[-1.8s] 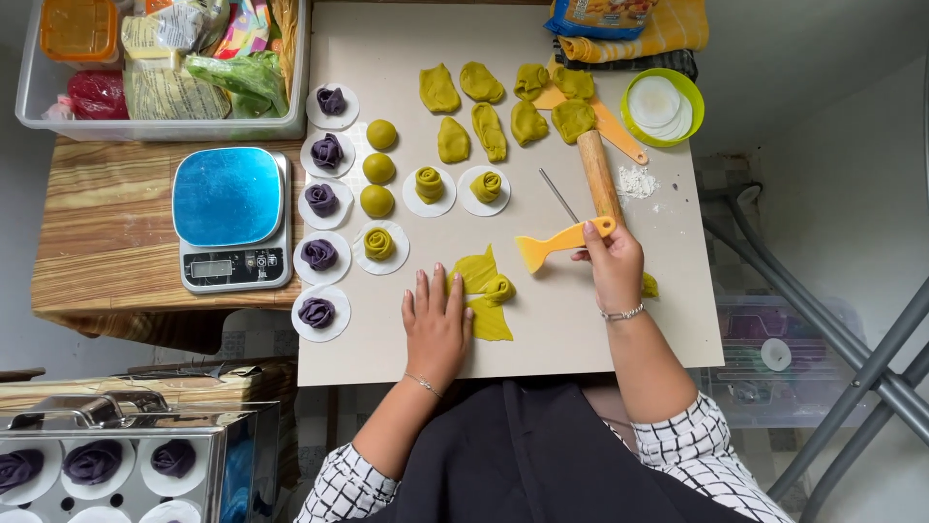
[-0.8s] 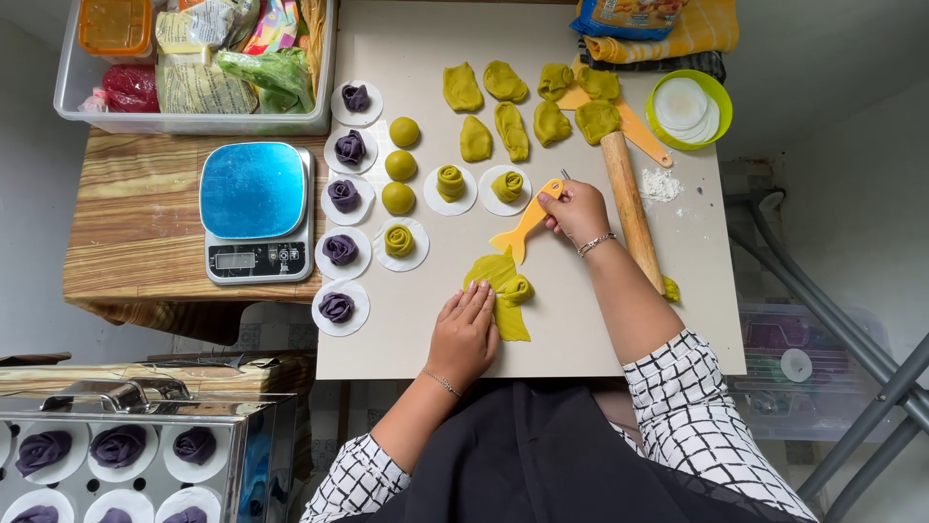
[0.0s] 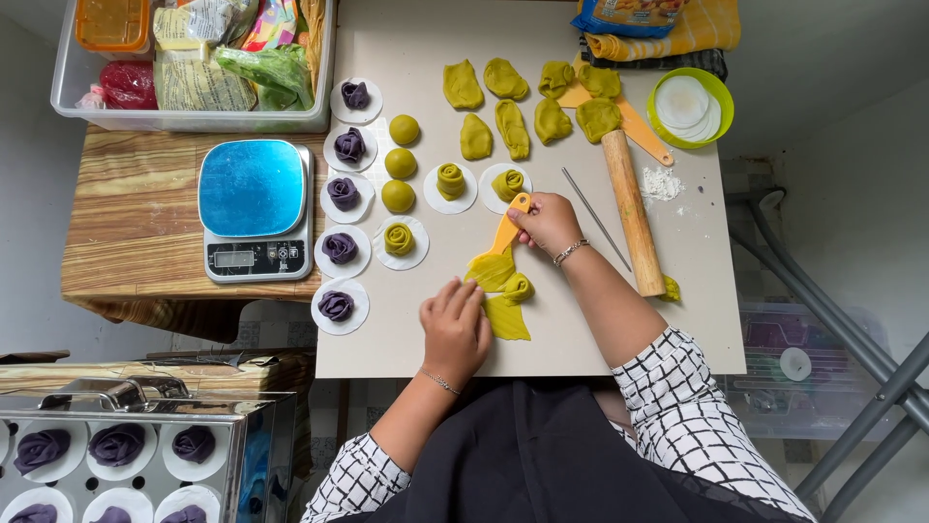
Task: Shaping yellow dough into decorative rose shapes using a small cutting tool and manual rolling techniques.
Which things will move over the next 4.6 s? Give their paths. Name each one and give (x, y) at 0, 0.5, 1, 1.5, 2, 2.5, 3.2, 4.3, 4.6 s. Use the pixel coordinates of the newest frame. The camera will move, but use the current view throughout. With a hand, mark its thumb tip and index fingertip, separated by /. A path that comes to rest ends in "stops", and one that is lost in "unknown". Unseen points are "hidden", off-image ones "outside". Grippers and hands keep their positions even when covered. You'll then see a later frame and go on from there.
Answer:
yellow plastic dough scraper: (505, 232) (495, 240) (489, 252) (590, 224) (601, 249) (609, 248) stops
yellow dough rose: (504, 291) (504, 291) (507, 291) (508, 290) (514, 291) stops
left hand: (477, 312)/(482, 289) (461, 296)/(453, 276) (480, 290)/(469, 268) (485, 278)/(474, 265) (493, 276)/(488, 277) (504, 283)/(501, 283) (501, 283)/(498, 280) (503, 294)/(496, 273) (509, 303)/(505, 279)
right hand: (512, 212)/(516, 214) (496, 226)/(499, 226) (498, 234)/(498, 235) (618, 218)/(627, 204) (608, 241)/(622, 220) (510, 270)/(504, 268) (525, 267)/(517, 260) (536, 274)/(530, 272) (537, 279)/(532, 277)

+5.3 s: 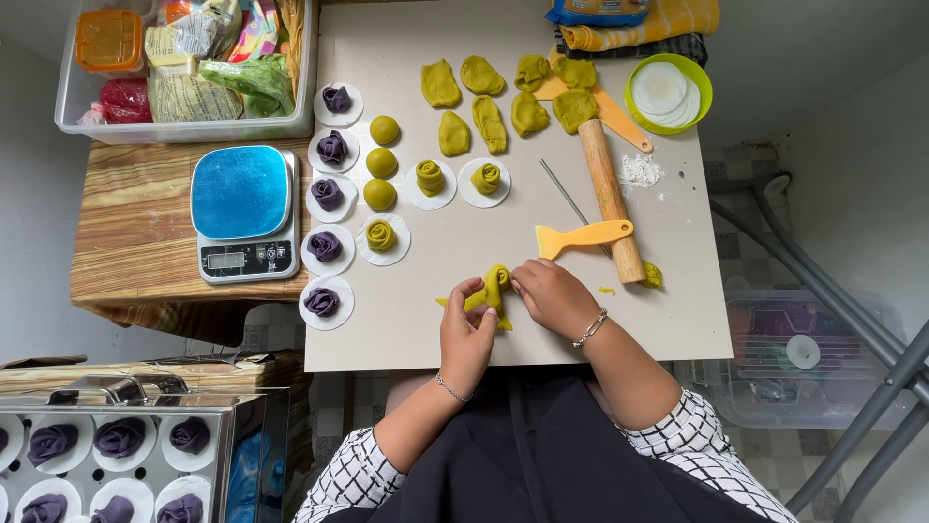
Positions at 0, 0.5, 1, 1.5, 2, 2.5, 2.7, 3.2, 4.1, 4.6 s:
left hand: (490, 312)/(479, 281) (492, 318)/(480, 285) (495, 320)/(481, 287) (497, 322)/(479, 288) (500, 320)/(482, 286) (503, 330)/(481, 292) (506, 334)/(485, 294) (497, 306)/(489, 284) (511, 290)/(495, 273) (513, 288)/(497, 273)
right hand: (517, 284)/(516, 284) (530, 289)/(514, 291) (529, 291)/(519, 293) (536, 271)/(523, 266) (532, 309)/(511, 287) (501, 303)/(508, 301) (498, 302)/(505, 298) (518, 294)/(516, 290) (516, 268)/(516, 267) (528, 276)/(514, 277)

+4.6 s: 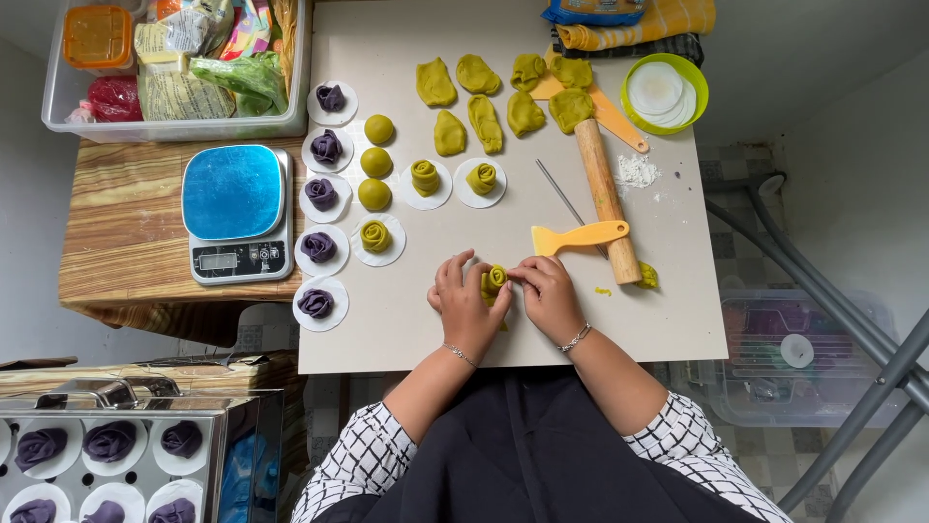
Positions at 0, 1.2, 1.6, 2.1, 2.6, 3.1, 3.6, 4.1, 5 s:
yellow plastic dough scraper: (579, 235) (579, 235) (579, 235) (579, 235) (579, 235) (579, 235) (579, 235) (573, 240) (564, 296)
left hand: (507, 288)/(491, 273) (498, 293)/(491, 271) (500, 293)/(493, 271) (501, 297)/(489, 271) (502, 298)/(491, 271) (483, 277)/(487, 263) (457, 274)/(467, 262) (468, 309)/(435, 276) (461, 308)/(434, 273)
right hand: (522, 276)/(508, 277) (502, 287)/(501, 270) (507, 285)/(501, 269) (533, 278)/(508, 268) (530, 277)/(505, 268) (528, 280)/(501, 267) (535, 280)/(503, 269) (580, 253)/(580, 224) (589, 312)/(573, 285)

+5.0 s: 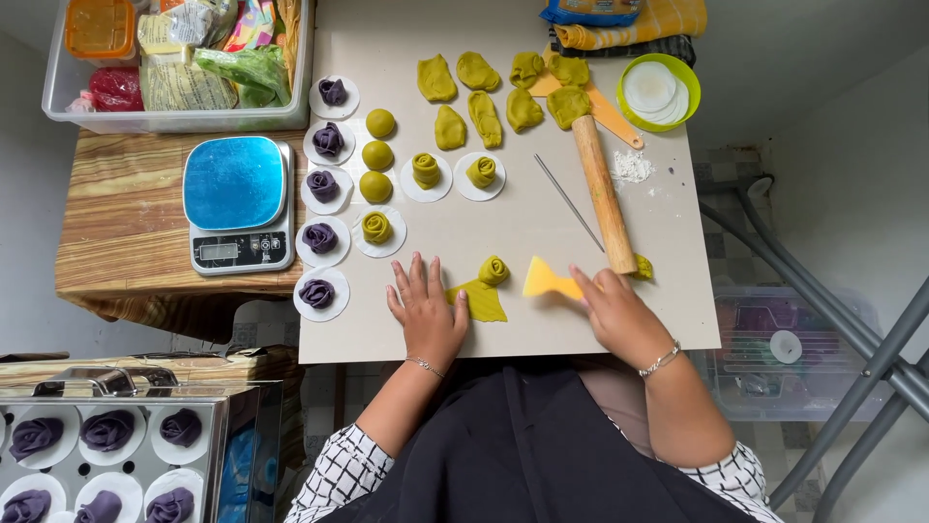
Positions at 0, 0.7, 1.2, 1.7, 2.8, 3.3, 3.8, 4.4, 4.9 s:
yellow plastic dough scraper: (563, 286) (542, 334) (528, 329) (518, 330) (475, 322) (474, 318) (469, 343) (569, 258) (567, 258)
left hand: (462, 295)/(436, 261) (466, 316)/(469, 298) (462, 316)/(467, 297) (458, 315)/(462, 298) (423, 307)/(428, 288) (426, 311)/(417, 289) (417, 298)/(430, 285) (444, 307)/(450, 287) (449, 305)/(455, 285)
right hand: (587, 301)/(572, 275) (560, 353)/(555, 333) (544, 350)/(544, 320) (542, 354)/(541, 337) (495, 345)/(497, 324) (489, 337)/(492, 321) (497, 357)/(493, 348) (581, 284)/(590, 274) (470, 329)/(497, 320)

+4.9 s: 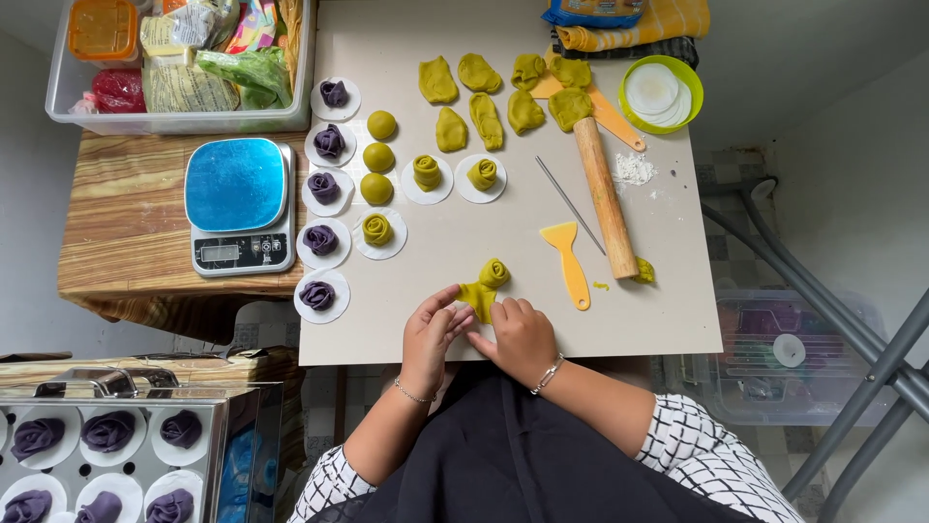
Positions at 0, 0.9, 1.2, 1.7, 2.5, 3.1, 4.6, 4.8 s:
left hand: (451, 309)/(457, 289) (462, 295)/(456, 285) (469, 289)/(464, 281) (473, 279)/(466, 273) (478, 279)/(468, 272) (474, 275)/(466, 269) (478, 267)/(479, 266) (478, 262)/(480, 264)
right hand: (472, 333)/(499, 324) (493, 318)/(490, 301) (513, 300)/(505, 290) (518, 287)/(510, 278) (515, 290)/(507, 285) (519, 289)/(515, 291) (513, 263)/(510, 257) (510, 260)/(509, 259)

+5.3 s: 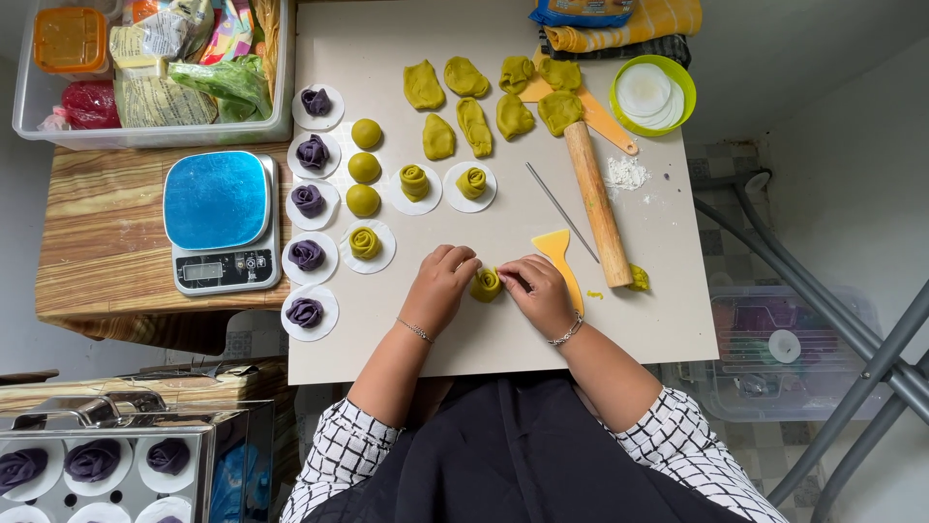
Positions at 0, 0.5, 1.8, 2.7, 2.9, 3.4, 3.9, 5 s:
left hand: (465, 271)/(475, 268) (465, 270)/(476, 267) (479, 268)/(488, 262) (478, 267)/(491, 255) (480, 268)/(496, 255) (481, 268)/(494, 256) (477, 298)/(486, 273) (475, 287)/(478, 275)
right hand: (502, 274)/(499, 272) (510, 284)/(495, 268) (515, 274)/(500, 267) (516, 278)/(495, 262) (518, 274)/(493, 270) (507, 277)/(491, 267) (508, 283)/(503, 279) (521, 317)/(506, 295)

